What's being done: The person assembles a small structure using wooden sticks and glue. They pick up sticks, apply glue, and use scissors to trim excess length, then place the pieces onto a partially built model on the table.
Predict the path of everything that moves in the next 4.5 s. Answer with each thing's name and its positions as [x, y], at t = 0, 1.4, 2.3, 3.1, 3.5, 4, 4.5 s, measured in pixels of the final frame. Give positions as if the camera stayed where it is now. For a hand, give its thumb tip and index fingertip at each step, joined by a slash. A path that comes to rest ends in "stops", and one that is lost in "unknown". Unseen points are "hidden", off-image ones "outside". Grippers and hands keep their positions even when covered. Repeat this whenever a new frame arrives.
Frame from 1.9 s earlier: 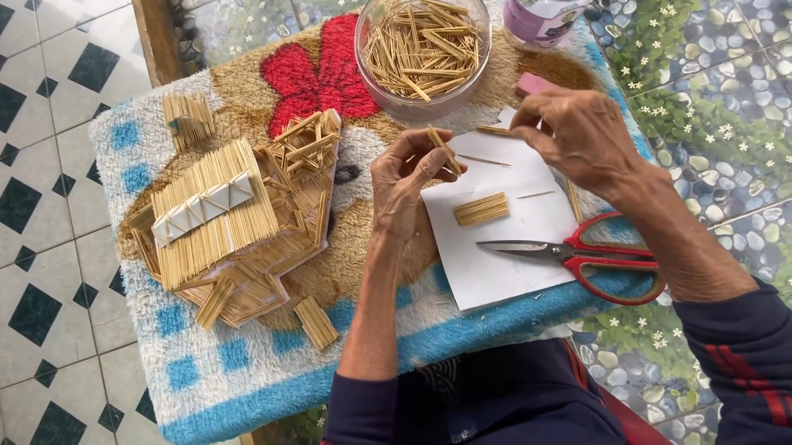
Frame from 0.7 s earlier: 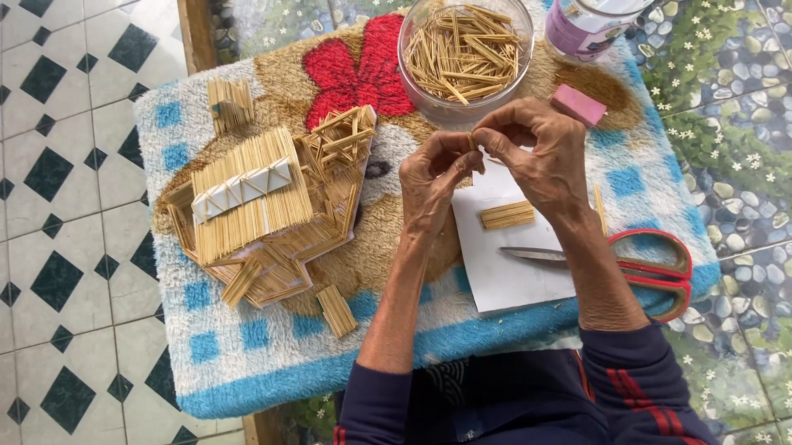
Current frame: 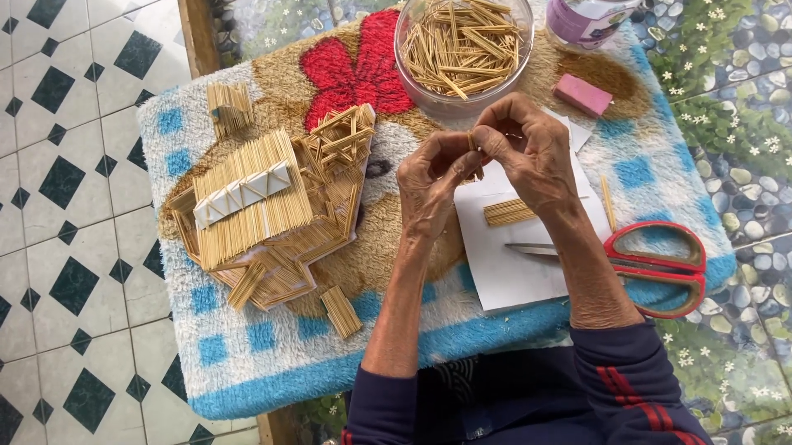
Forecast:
red-handled scissors: [609, 260] [609, 260] [609, 260] [608, 262] [638, 228] [559, 194] [551, 196]
small bundle of wooden sticks: [476, 153] [471, 149] [498, 169] [454, 143] [454, 145] [446, 142] [445, 139]
left hand: [488, 155]/[480, 144] [471, 157]/[467, 142] [496, 177]/[500, 165] [451, 149]/[447, 147] [449, 146]/[445, 144] [443, 143]/[441, 147] [446, 146]/[439, 147]
right hand: [476, 125]/[479, 129] [492, 166]/[498, 154] [501, 150]/[484, 146] [651, 290]/[642, 246] [659, 279]/[654, 223] [563, 237]/[587, 184] [558, 224]/[575, 182]

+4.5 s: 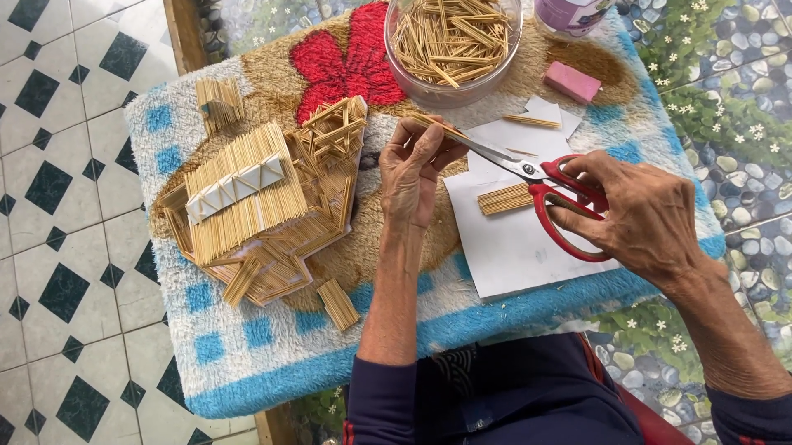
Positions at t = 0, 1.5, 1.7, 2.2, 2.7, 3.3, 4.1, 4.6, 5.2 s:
red-handled scissors: [542, 178] [544, 194] [540, 197] [539, 193] [540, 200] [539, 186] [558, 181] [546, 190] [541, 191]
left hand: [437, 133]/[430, 134] [442, 134]/[438, 134] [443, 135]/[440, 136] [443, 133]/[442, 133] [441, 135]/[440, 134] [438, 134]/[430, 140] [421, 131]/[415, 136] stops
right hand: [550, 208]/[565, 165] [551, 223]/[562, 196] [546, 226]/[556, 213] [547, 217]/[571, 191] [544, 227]/[556, 220] [540, 219]/[567, 177] [551, 239]/[586, 171] [555, 223]/[569, 187] [552, 222]/[565, 186]

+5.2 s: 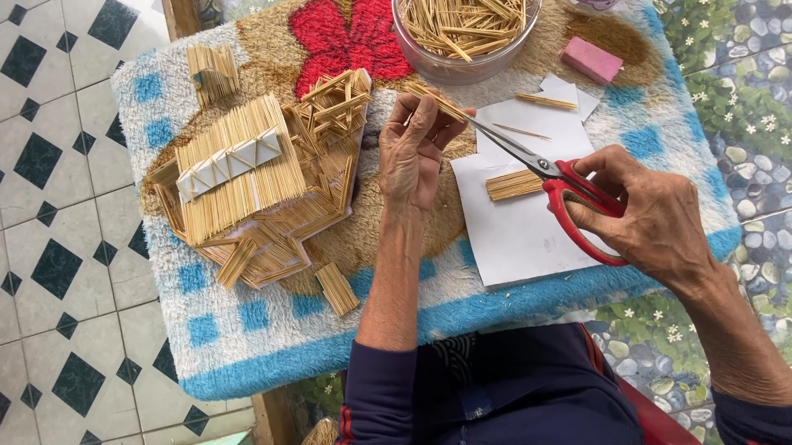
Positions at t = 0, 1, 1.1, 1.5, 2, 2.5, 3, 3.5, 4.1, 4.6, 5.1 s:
red-handled scissors: [556, 173] [559, 167] [568, 162] [546, 164] [551, 165] [562, 175] [592, 172] [601, 149] [639, 151] [654, 142] [662, 132]
small bundle of wooden sticks: [437, 101] [434, 96] [435, 95] [441, 97] [443, 97] [450, 105] [462, 108] [475, 105] [469, 104] [474, 106] [478, 105]
left hand: [428, 105]/[422, 112] [428, 100]/[424, 98] [429, 100]/[425, 99] [441, 103]/[431, 98] [444, 101]/[439, 97] [447, 107]/[444, 101] [455, 109]/[454, 109] [478, 112]/[470, 92] [471, 106]/[461, 81] [477, 107]/[455, 71] [478, 105]/[460, 73]
right hand: [563, 207]/[579, 169] [570, 201]/[594, 160] [575, 198]/[604, 156] [555, 194]/[581, 159] [557, 200]/[572, 170] [556, 207]/[572, 188] [591, 206]/[591, 193] [583, 193]/[604, 152] [643, 184]/[656, 146] [642, 176]/[659, 140] [603, 166]/[606, 152]

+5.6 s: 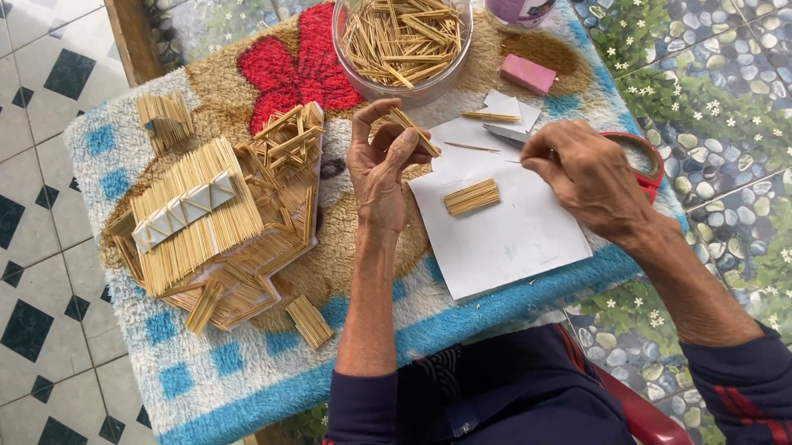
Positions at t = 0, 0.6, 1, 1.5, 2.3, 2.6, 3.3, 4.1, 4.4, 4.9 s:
small bundle of wooden sticks: [415, 132] [415, 132] [419, 131] [421, 134] [427, 138] [427, 134] [408, 131] [438, 110] [437, 119] [434, 125]
single toothpick: [520, 162] [480, 148] stops
narrow strip of wooden sticks: [565, 188] [565, 188] [565, 188] [564, 193] [504, 118] hidden hidden hidden hidden hidden
left hand: [414, 130]/[395, 104] [413, 131]/[393, 104] [420, 129]/[398, 104] [422, 133]/[405, 108] [424, 136]/[408, 108] [425, 134]/[416, 114] [403, 131]/[393, 117] [421, 130]/[401, 102] [439, 135]/[432, 120] [444, 134]/[434, 119]
right hand: [527, 165]/[532, 160] [581, 203]/[589, 167] [595, 203]/[592, 168] [579, 185]/[566, 192] [527, 132]/[522, 124] [479, 123]/[480, 121] [436, 130]/[437, 112] [444, 116]/[450, 97] [433, 123]/[438, 111] [435, 126]/[438, 114]

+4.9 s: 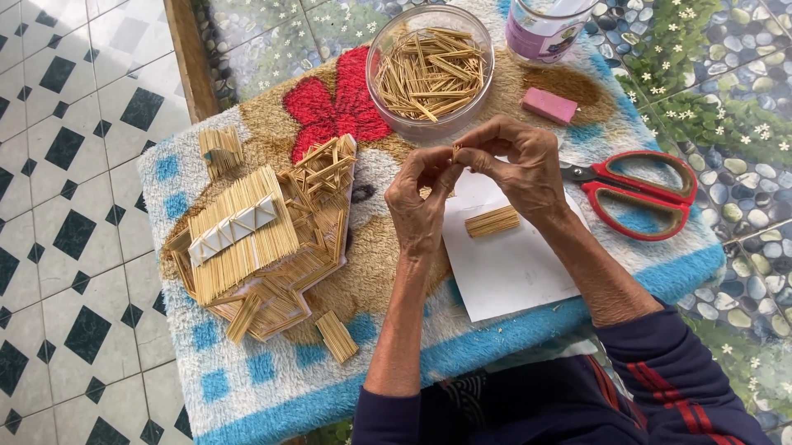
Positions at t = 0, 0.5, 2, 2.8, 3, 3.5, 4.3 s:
small bundle of wooden sticks: [455, 153] [454, 153] [459, 153] [464, 169] [472, 164] [443, 160] [448, 162]
left hand: [465, 161]/[456, 148] [462, 161]/[454, 158] [467, 163]/[462, 166] [476, 169]/[470, 161] [482, 173]/[476, 159] [441, 164]/[444, 152] [444, 163]/[443, 148]
right hand: [456, 154]/[460, 143] [457, 152]/[461, 145] [464, 140]/[464, 145] [479, 176]/[482, 142] [474, 155]/[482, 155] [466, 165]/[471, 161] [654, 221]/[653, 180]

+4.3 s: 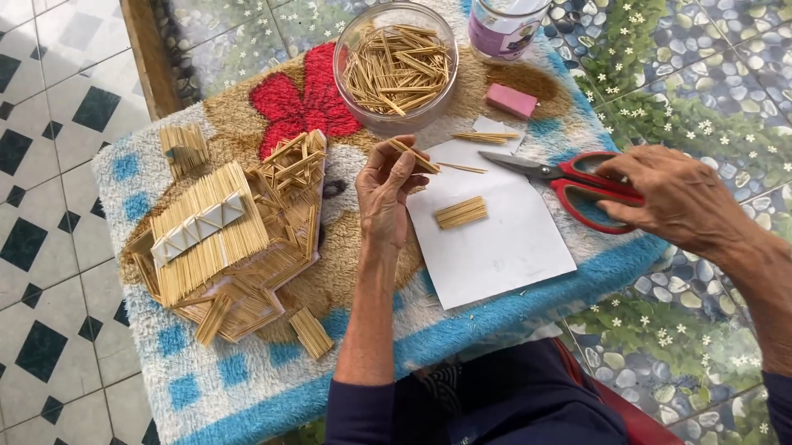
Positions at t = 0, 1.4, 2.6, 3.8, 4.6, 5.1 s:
red-handled scissors: [559, 176] [475, 195] [479, 198] [482, 202] [476, 208] [476, 206]
small bundle of wooden sticks: [415, 156] [398, 155] [402, 157] [400, 159] [396, 159] [395, 156]
left hand: [411, 156]/[409, 142] [389, 157]/[379, 139] [391, 157]/[385, 142] [388, 155]/[385, 142] [386, 157]/[389, 152] [384, 155]/[383, 156]
right hand: [607, 208]/[605, 170] [499, 223]/[505, 181] [504, 226]/[506, 189] [510, 226]/[507, 202] [499, 237]/[508, 208] [500, 238]/[511, 200]

